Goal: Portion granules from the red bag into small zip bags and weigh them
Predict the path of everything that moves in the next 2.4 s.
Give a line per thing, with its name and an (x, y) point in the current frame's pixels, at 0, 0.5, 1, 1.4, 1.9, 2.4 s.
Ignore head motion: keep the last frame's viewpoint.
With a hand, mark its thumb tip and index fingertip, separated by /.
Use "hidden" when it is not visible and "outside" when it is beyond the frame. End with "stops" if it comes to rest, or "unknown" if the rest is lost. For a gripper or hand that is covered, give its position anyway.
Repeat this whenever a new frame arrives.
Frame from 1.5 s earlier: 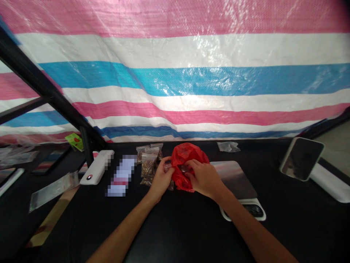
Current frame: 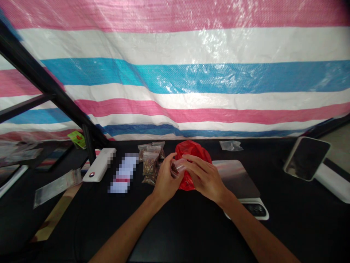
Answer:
red plastic bag of granules: (192, 161) (192, 161) (186, 167) (189, 166) (196, 163) (193, 164)
small clear plastic scoop cup: (180, 165) (196, 153) (195, 157) (207, 149) (218, 146) (215, 149)
small clear zip bag: (174, 171) (167, 169) (172, 171) (160, 164) (160, 170) (167, 169)
left hand: (182, 170)/(176, 154) (175, 166)/(167, 153) (180, 175)/(176, 155) (172, 164)/(166, 151) (166, 163)/(168, 160) (171, 164)/(174, 157)
right hand: (192, 171)/(180, 163) (200, 158)/(196, 149) (197, 160)/(193, 152) (208, 153)/(209, 145) (215, 151)/(220, 142) (212, 156)/(216, 145)

